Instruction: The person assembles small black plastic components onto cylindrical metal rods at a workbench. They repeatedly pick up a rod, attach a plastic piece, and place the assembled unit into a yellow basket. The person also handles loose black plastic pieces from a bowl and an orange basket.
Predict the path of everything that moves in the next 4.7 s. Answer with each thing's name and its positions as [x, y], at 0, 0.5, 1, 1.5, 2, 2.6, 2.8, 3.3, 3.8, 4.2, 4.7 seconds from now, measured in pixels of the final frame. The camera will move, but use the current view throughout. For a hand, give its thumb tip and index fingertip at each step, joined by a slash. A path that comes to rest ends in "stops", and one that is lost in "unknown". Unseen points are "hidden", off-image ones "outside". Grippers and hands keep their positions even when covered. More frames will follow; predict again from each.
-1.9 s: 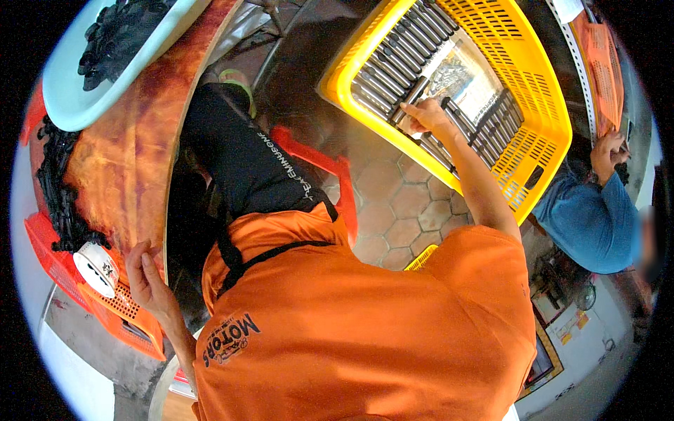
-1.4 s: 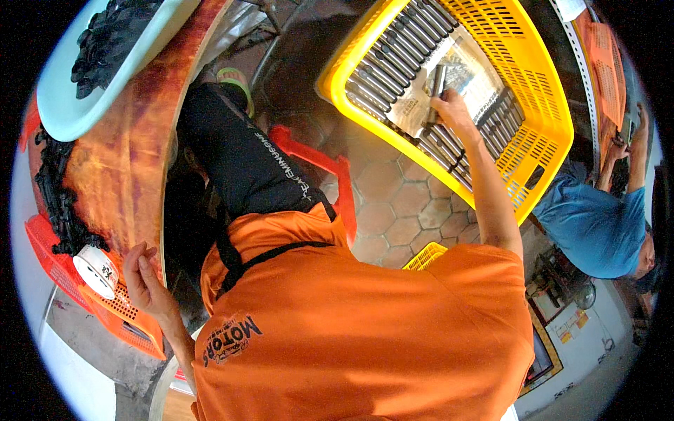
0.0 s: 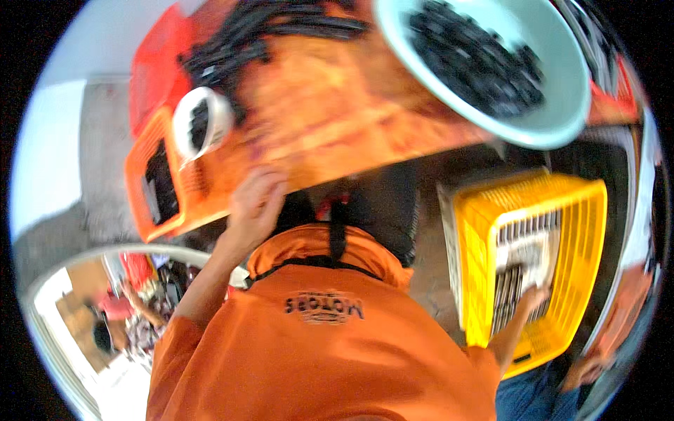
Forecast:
metal tube with side hole: [154, 202] [154, 202] [154, 202] [158, 197] [162, 194] [201, 180] [229, 154] [227, 137] [225, 141] [217, 143] [223, 144]
long black plastic insert: hidden hidden hidden hidden [285, 62] [312, 95] [298, 108] [285, 136] [256, 157] [240, 162] [256, 163]
left hand: [282, 186]/[282, 179] [202, 193]/[200, 182] [214, 215]/[209, 207] [155, 191]/[149, 184] [165, 206]/[152, 191] [198, 191]/[206, 188] [228, 153]/[236, 147] [234, 140]/[233, 136] [228, 146]/[232, 137] [220, 153]/[227, 141] [229, 148]/[232, 142]
right hand: [537, 282]/[544, 281] [513, 217]/[515, 209] [248, 61]/[223, 57] [289, 56]/[274, 46] [293, 81]/[283, 45] [304, 64]/[330, 34] [297, 74]/[311, 52] [306, 126]/[318, 123] [261, 178]/[267, 173] [250, 173]/[253, 190] [267, 174]/[271, 156]

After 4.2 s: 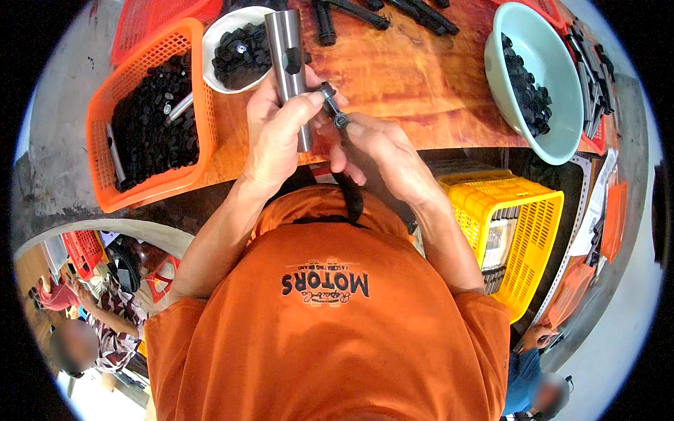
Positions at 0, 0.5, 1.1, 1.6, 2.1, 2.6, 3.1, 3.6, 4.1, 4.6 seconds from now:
metal tube with side hole: [291, 78] [302, 82] [300, 87] [300, 90] [298, 94] [283, 89] [291, 90] [302, 105] [310, 69] [298, 64]
long black plastic insert: [336, 112] [351, 118] [345, 120] [342, 124] [337, 130] [347, 147] [332, 154] [334, 158] [369, 152] [365, 137]
left hand: [313, 93]/[318, 80] [338, 90]/[323, 84] [332, 104]/[325, 90] [330, 109]/[328, 93] [329, 114]/[324, 95] [251, 56]/[295, 63] [244, 32]/[286, 49] [258, 52]/[298, 70] [244, 19]/[295, 29] [244, 34]/[300, 41]
right hand: [353, 128]/[332, 148] [353, 133]/[359, 114] [354, 132]/[346, 151] [351, 140]/[350, 150] [347, 143]/[338, 158] [358, 161]/[350, 178] [345, 169]/[337, 178] [333, 162]/[333, 180] [447, 169]/[414, 89] [442, 121]/[428, 74]

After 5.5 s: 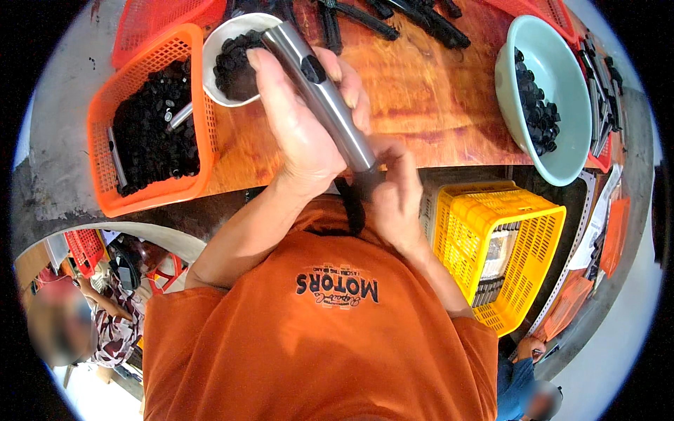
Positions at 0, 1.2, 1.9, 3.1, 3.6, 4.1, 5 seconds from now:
metal tube with side hole: [322, 97] [316, 98] [321, 105] [370, 122] [361, 130] [357, 143] [309, 157]
long black plastic insert: [368, 179] hidden hidden [369, 192] [349, 204] [342, 212] [311, 220]
left hand: [244, 60]/[329, 77] [244, 64]/[326, 85] [256, 66]/[329, 90] [352, 67]/[382, 107] [337, 68]/[383, 119] [339, 86]/[376, 128] [283, 108]/[320, 141]
right hand: [377, 186]/[370, 149] [355, 174]/[351, 171] [338, 176]/[357, 168] [563, 118]/[562, 108] [516, 51]/[516, 40] [571, 35]/[577, 32] [257, 58]/[246, 54]

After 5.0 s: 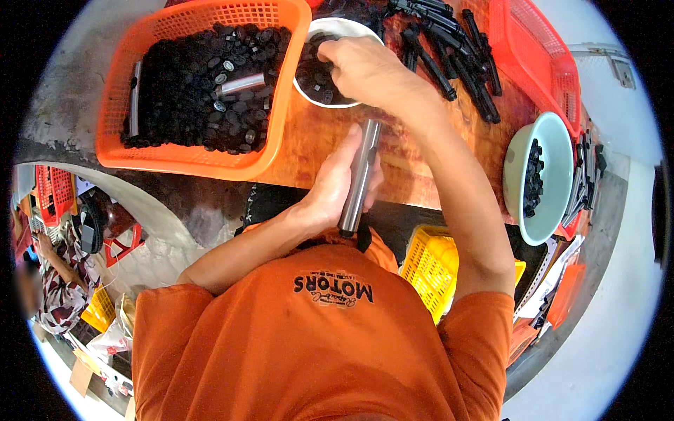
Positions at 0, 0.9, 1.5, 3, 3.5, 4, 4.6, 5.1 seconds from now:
metal tube with side hole: [360, 177] [375, 171] [389, 173] [392, 179] [393, 179] [394, 182] [385, 179] [385, 182]
long black plastic insert: [347, 234] [367, 229] [383, 230] [378, 237] [380, 239] [383, 240] [376, 238] [376, 242]
small black oval button: hidden [394, 165] [404, 155] [404, 160] [406, 162] [406, 163] [402, 158] hidden
left hand: [351, 124]/[374, 166] [356, 120]/[390, 142] [379, 128]/[405, 140] [396, 131]/[416, 148] [400, 133]/[419, 142] [402, 137]/[417, 144] [384, 129]/[412, 131] [387, 133]/[412, 141]
right hand: [339, 65]/[326, 55] [395, 171]/[402, 164] [404, 168]/[412, 158] [404, 173]/[414, 158] [403, 182]/[411, 163] [405, 177]/[412, 161] [401, 183]/[407, 160] [403, 182]/[409, 161]

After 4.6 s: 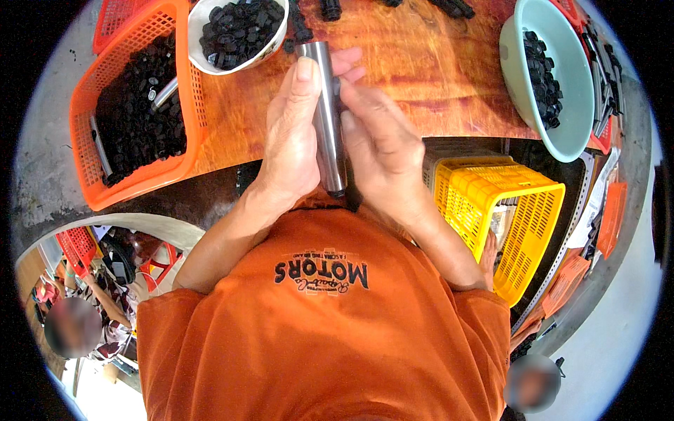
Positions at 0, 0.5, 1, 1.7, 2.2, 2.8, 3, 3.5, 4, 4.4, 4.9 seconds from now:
metal tube with side hole: [325, 120] [325, 124] [332, 125] [344, 132] [374, 129] [406, 142] [407, 135] [398, 135] [396, 146] [392, 150] [406, 161]
long black plastic insert: [337, 194] [336, 198] [341, 198] [345, 205] hidden hidden hidden hidden hidden hidden hidden
small black oval button: [337, 87] hidden hidden hidden [387, 112] hidden hidden hidden hidden hidden hidden
left hand: [292, 66]/[343, 54] [296, 68]/[348, 64] [306, 69]/[352, 66] [332, 77]/[370, 82] [372, 87]/[390, 94] [421, 108]/[401, 91] [416, 109]/[394, 97] [416, 85]/[395, 60] [437, 87]/[446, 54] [433, 88]/[447, 54] [439, 88]/[460, 58]
right hand: [351, 118]/[340, 88] [355, 116]/[343, 89] [354, 124]/[349, 91] [363, 134]/[363, 105] [360, 160]/[387, 111] [411, 154]/[407, 129] [412, 153]/[419, 136] [400, 152]/[398, 165] [398, 152]/[393, 166] [394, 155]/[390, 166] [417, 143]/[394, 180]

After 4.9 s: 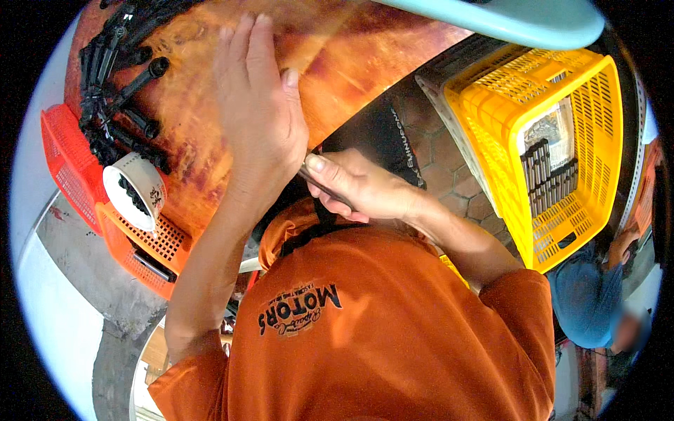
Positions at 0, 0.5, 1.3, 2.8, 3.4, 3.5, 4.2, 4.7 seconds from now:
metal tube with side hole: [319, 182] [295, 174] [222, 143] [210, 191] [197, 206] [197, 205] [190, 208] [198, 263]
small black oval button: hidden [273, 149] [208, 128] [216, 186] [205, 207] [204, 211] [199, 237] [196, 258]
round black end cap: hidden hidden hidden [127, 74] [147, 188] [152, 181] [165, 178] [179, 220]
left hand: [286, 75]/[260, 24] [224, 111]/[197, 64] [213, 140]/[223, 127] [224, 213]/[221, 178] [213, 235]/[204, 192] [215, 232]/[201, 191] [212, 210]/[171, 193] [188, 287]/[227, 247]
right hand: [309, 163]/[327, 202] [301, 196]/[307, 167] [258, 186]/[244, 139] [126, 75]/[105, 49] [154, 195]/[143, 176] [159, 188]/[148, 169] [186, 189]/[161, 171] [138, 359]/[92, 259]

